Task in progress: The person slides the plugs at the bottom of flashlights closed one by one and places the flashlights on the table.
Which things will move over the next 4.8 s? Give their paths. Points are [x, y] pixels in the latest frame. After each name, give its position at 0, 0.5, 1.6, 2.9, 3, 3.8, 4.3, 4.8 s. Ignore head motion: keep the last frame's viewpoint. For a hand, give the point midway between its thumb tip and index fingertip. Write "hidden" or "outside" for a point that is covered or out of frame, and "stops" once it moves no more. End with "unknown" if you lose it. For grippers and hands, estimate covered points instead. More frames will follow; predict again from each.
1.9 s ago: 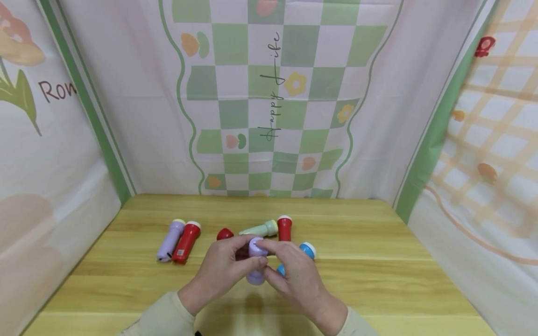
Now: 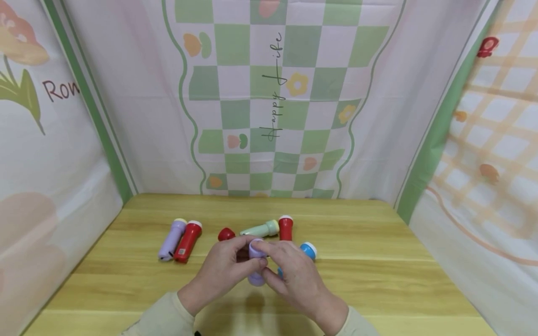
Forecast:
purple flashlight: [257, 262] [257, 262] [256, 258] [230, 238] [228, 237] [209, 228] [208, 233] [207, 236]
left hand: [278, 252] [278, 251] [276, 250] [244, 236] [241, 236] [222, 231] [221, 236] unknown

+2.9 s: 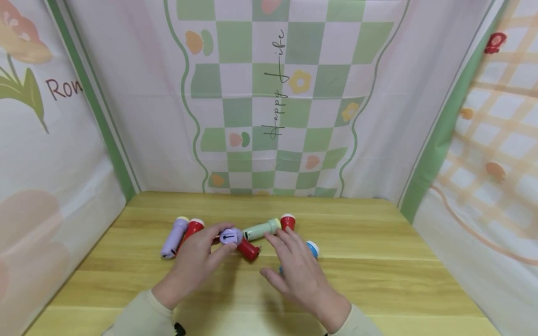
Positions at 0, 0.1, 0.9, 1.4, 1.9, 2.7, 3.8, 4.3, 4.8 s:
purple flashlight: [232, 237] [229, 235] [211, 227] [210, 232] [209, 235] [207, 239] stops
left hand: [245, 235] [243, 234] [224, 229] [223, 235] unknown
right hand: [274, 251] [274, 252] [274, 253] [274, 256] [272, 257] [271, 259] [275, 263] unknown

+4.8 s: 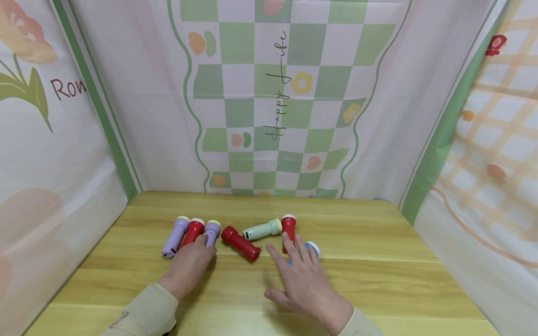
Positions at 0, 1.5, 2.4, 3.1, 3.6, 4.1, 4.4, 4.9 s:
all-red flashlight: [240, 243] [243, 245] [242, 245] [241, 246] [241, 247] [241, 248] [241, 249] [242, 254]
left hand: [220, 254] [260, 244] [260, 248] [264, 250] [262, 251] [261, 253] [262, 256] [261, 260]

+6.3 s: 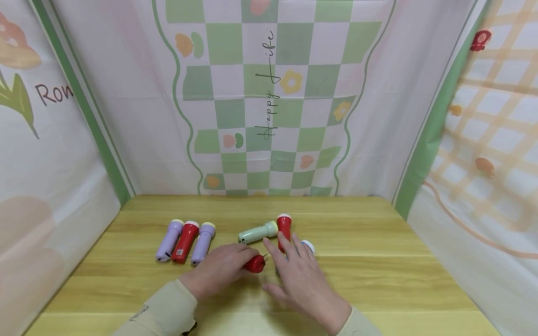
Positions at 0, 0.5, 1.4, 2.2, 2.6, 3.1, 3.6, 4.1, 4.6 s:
all-red flashlight: [249, 261] [252, 260] [256, 267] [257, 270] [256, 269] stops
left hand: [268, 263] [271, 260] [276, 260] [275, 258] [279, 262] [280, 256] stops
right hand: [274, 261] [276, 255] [275, 251] [272, 250] [270, 250] [270, 250] [272, 249] [271, 253] [271, 254]

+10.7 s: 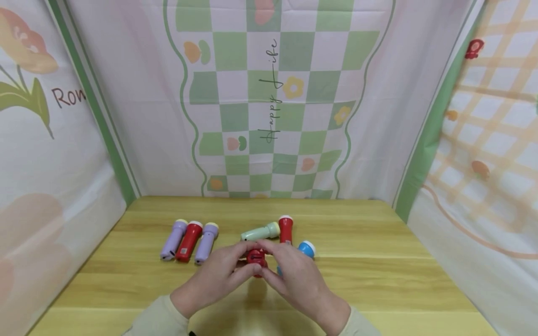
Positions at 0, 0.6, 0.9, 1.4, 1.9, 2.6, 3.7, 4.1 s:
all-red flashlight: [256, 260] [238, 249] [232, 247] [228, 241] [224, 244] stops
left hand: [273, 257] [256, 249] [249, 246] [245, 243] [242, 246] [245, 251] [238, 256] [237, 255]
right hand: [267, 254] [276, 255] [278, 255] [279, 257] [280, 257] [280, 258] stops

